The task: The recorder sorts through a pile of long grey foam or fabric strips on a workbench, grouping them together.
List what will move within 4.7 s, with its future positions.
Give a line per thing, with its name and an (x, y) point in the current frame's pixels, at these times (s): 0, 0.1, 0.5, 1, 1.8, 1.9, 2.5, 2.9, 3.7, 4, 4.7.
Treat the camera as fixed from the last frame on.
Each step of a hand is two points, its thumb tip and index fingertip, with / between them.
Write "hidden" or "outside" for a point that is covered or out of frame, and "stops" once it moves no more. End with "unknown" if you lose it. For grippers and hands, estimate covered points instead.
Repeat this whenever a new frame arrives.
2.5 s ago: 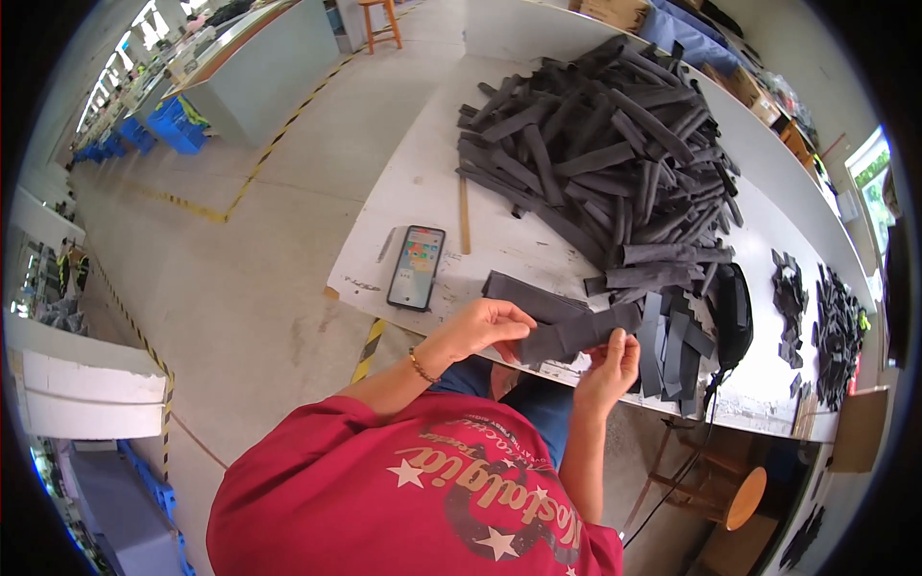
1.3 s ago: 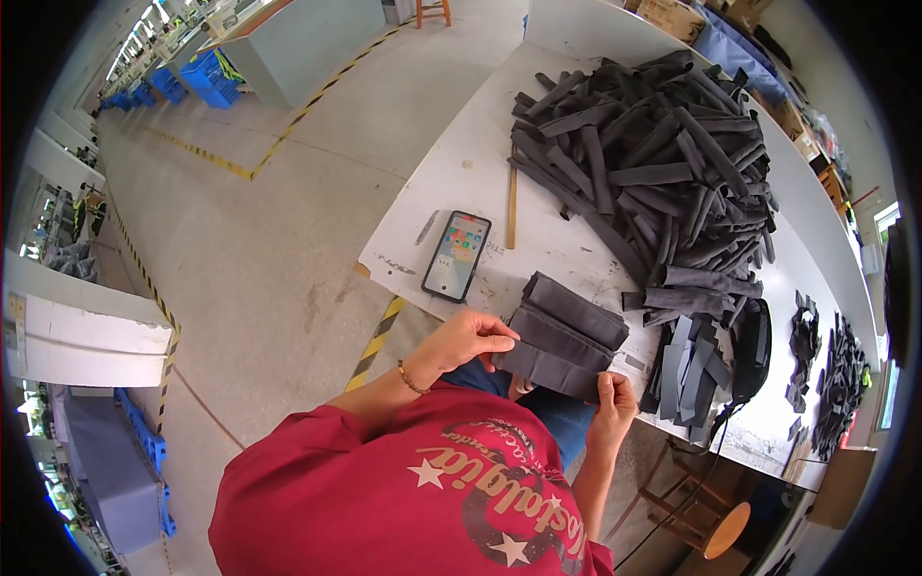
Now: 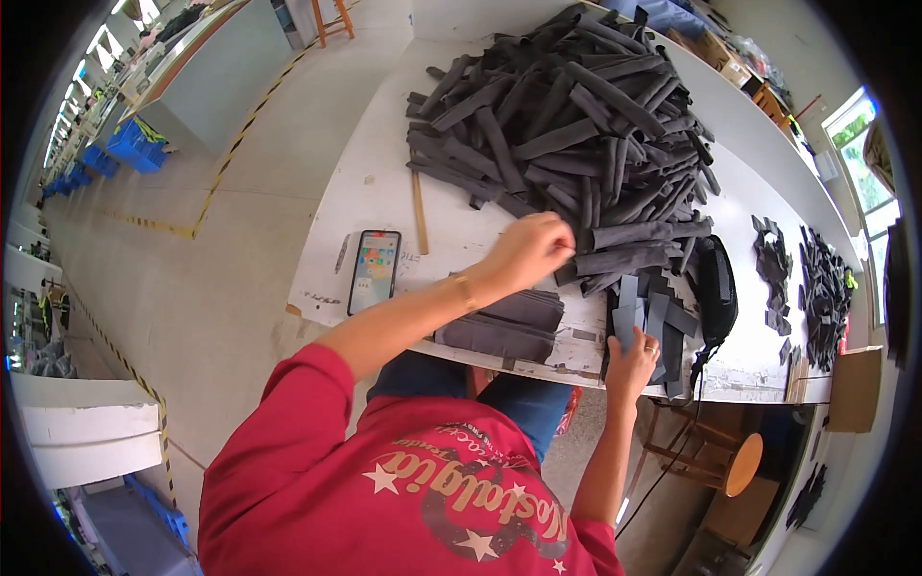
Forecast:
grey fabric sleeve: hidden hidden hidden (552, 231) (509, 248) (509, 249) (514, 255) (504, 230) (498, 258) (502, 259) (501, 265)
flat black insert strip: (625, 311) (625, 311) (628, 311) (620, 324) (565, 332) (561, 322) (568, 305) (542, 323) (553, 319) hidden hidden
left hand: (566, 255)/(563, 247) (604, 263)/(600, 250) (617, 230)/(610, 229) (540, 243)/(546, 259) (514, 250)/(525, 248) (515, 250)/(526, 250) (528, 265)/(541, 263) (548, 272)/(559, 263) (525, 260)/(543, 262) (519, 253)/(533, 257) (514, 262)/(533, 277)
right hand: (621, 339)/(637, 332) (617, 344)/(632, 336) (626, 346)/(629, 342) (577, 339)/(595, 323) (558, 342)/(570, 324) (565, 335)/(573, 322) (583, 322)/(588, 311) (533, 325)/(559, 301) (537, 334)/(544, 330) (535, 339)/(547, 338) (533, 332)/(543, 330)

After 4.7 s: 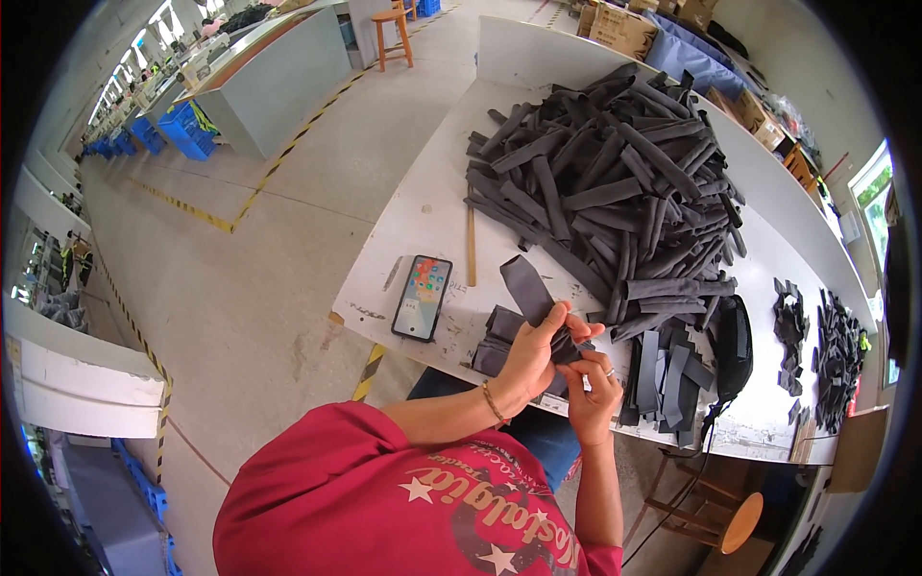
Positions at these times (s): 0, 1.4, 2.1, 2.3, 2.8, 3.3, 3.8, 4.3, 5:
grey fabric sleeve: (540, 305) (534, 324) (542, 338) (547, 343) stops
grey fabric sleeve: hidden hidden hidden hidden (565, 263) (599, 263) (558, 267) (573, 285) (556, 262)
flat black insert strip: hidden hidden hidden hidden hidden (677, 368) (601, 361) (601, 343) (588, 354)
left hand: (556, 302)/(572, 318) (513, 282)/(524, 278) (520, 312)/(517, 305) (534, 290)/(532, 284) (612, 278)/(608, 282) (603, 271)/(600, 272) (569, 265)/(568, 267) (581, 287)/(581, 281) (600, 302)/(613, 301)
right hand: (564, 369)/(574, 368) (586, 346)/(584, 345) (585, 347)/(590, 348) (597, 352)/(607, 349) (634, 361)/(650, 357) (651, 375)/(660, 374) (588, 374)/(609, 368) (604, 360)/(614, 348) (575, 357)/(602, 342)

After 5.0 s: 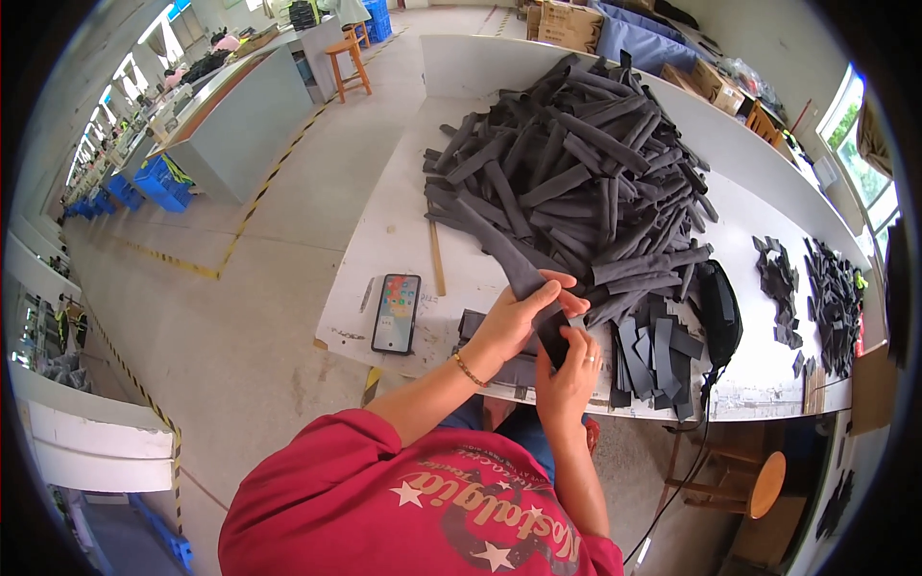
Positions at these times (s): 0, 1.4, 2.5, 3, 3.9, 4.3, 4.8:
grey fabric sleeve: (507, 256) (507, 277) (496, 277) (481, 278) (505, 367) stops
left hand: (556, 287)/(571, 284) (531, 279)/(555, 278) (521, 278)/(544, 276) (484, 263)/(516, 255) (473, 350)/(470, 341) (508, 334)/(511, 312) (504, 331)/(510, 306)
right hand: (545, 345)/(567, 325) (556, 344)/(563, 342) (538, 338)/(544, 334) (549, 317)/(546, 318) (545, 372)/(558, 364) (515, 354)/(535, 322) (596, 341)/(612, 323)

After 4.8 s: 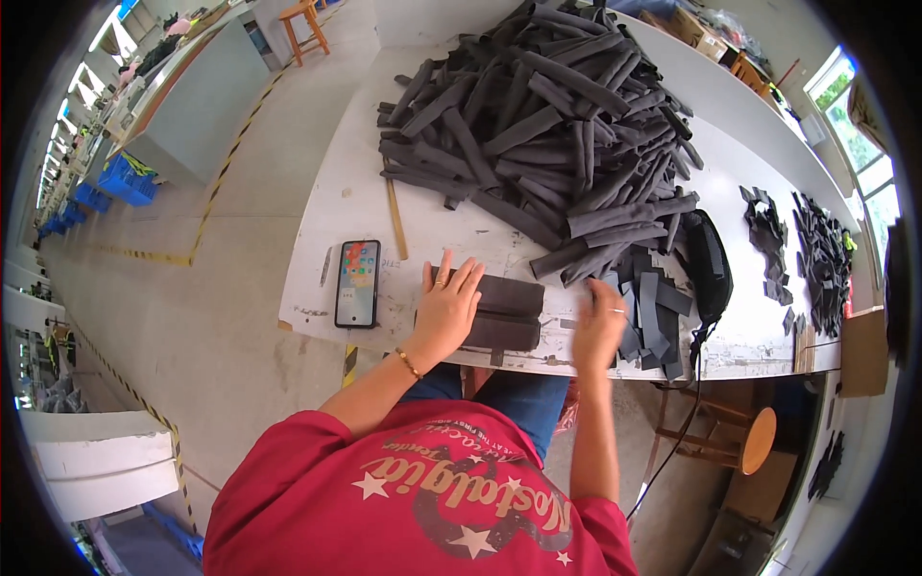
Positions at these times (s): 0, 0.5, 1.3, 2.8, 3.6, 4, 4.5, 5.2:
grey fabric sleeve: hidden hidden (515, 186) (474, 242) (457, 230) (480, 260) (472, 255) (464, 254)
flat black insert strip: hidden (629, 293) (562, 304) (537, 302) (529, 300) (541, 313) hidden hidden
left hand: (477, 294)/(481, 267) (599, 223)/(599, 212) (524, 223)/(536, 220) (537, 248)/(553, 270) (533, 256)/(543, 275) (515, 236)/(528, 236) (517, 250)/(542, 253) (513, 248)/(537, 249)
right hand: (578, 301)/(594, 282) (634, 312)/(636, 310) (554, 322)/(575, 293) (524, 309)/(544, 290) (521, 315)/(532, 300) (531, 331)/(544, 319) (535, 320)/(542, 317) (523, 310)/(533, 307)

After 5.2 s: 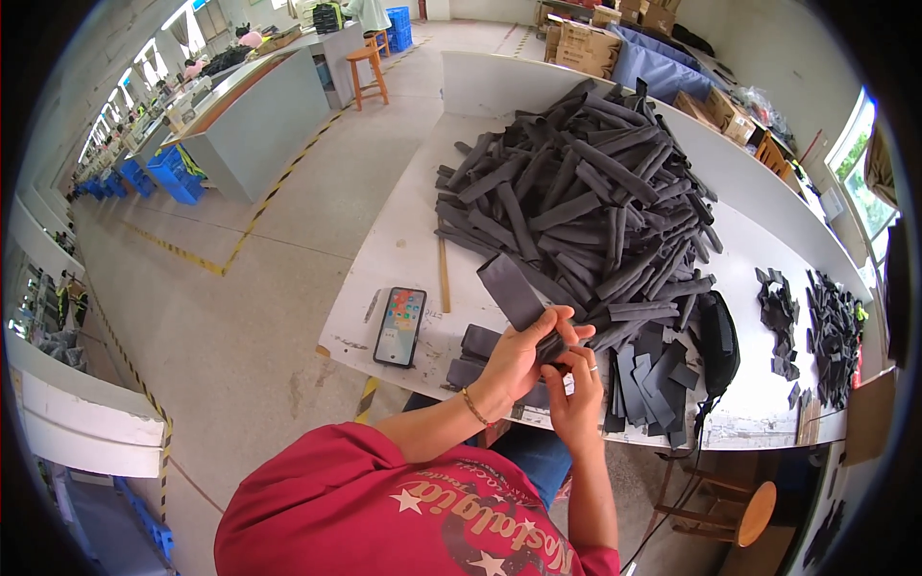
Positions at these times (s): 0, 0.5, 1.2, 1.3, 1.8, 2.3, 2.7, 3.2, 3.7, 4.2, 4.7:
grey fabric sleeve: (520, 302) (523, 310) (510, 349) (514, 349) (525, 353) stops
grey fabric sleeve: hidden hidden hidden hidden (465, 253) (461, 255) (484, 272) (538, 314) (525, 305) (526, 306) (514, 285)
flat black insert strip: hidden hidden hidden hidden hidden (669, 354) (665, 353) (589, 354) (584, 373) (561, 359) (558, 359)
left hand: (548, 310)/(568, 313) (530, 299)/(557, 300) (481, 322)/(476, 316) (477, 306)/(474, 301) (470, 240)/(468, 256) (454, 257)/(461, 257) (479, 272)/(486, 276) (544, 318)/(547, 316) (539, 311)/(537, 302) (541, 312)/(536, 303) (554, 333)/(539, 296)
right hand: (549, 365)/(558, 363) (567, 352)/(563, 349) (558, 354)/(565, 351) (563, 357)/(573, 353) (641, 383)/(657, 376) (662, 353)/(683, 358) (676, 361)/(681, 355) (586, 359)/(598, 355) (570, 391)/(592, 379) (565, 377)/(575, 356) (553, 367)/(570, 338)

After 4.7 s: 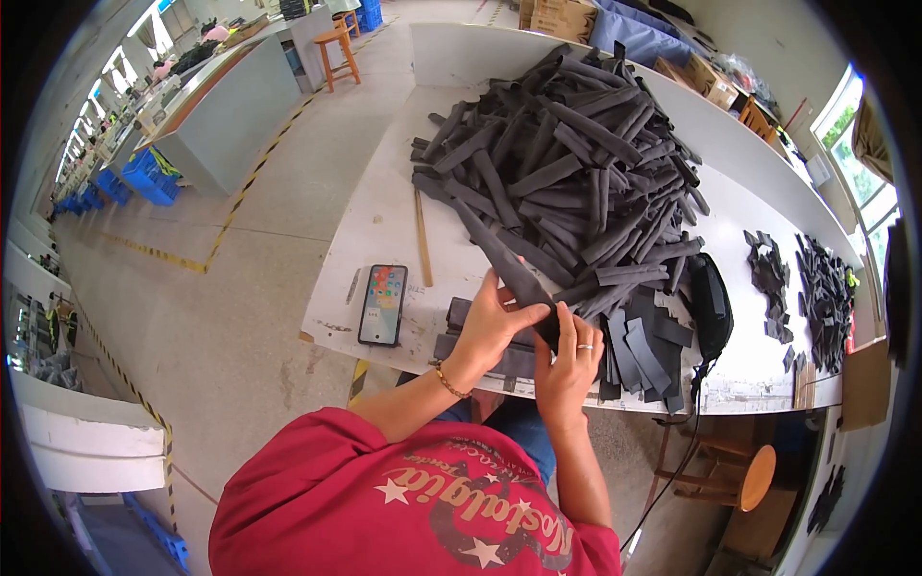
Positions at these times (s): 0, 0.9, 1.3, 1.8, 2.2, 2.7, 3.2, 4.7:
grey fabric sleeve: (498, 255) (484, 266) (498, 274) (488, 279) (487, 284) (500, 292) (520, 312) (496, 359)
flat black insert strip: (549, 330) (527, 338) (549, 339) hidden hidden hidden hidden hidden
left hand: (543, 303)/(525, 265) (526, 294)/(545, 303) (516, 266)/(538, 269) (518, 292)/(540, 296) (517, 294)/(539, 298) (513, 282)/(546, 280) (461, 264)/(471, 261) (468, 219)/(474, 219)
right hand: (544, 338)/(560, 307) (524, 353)/(534, 345) (539, 353)/(548, 348) (535, 348)/(543, 346) (531, 345)/(537, 343) (557, 338)/(561, 343) (584, 321)/(579, 326) (632, 363)/(643, 356)

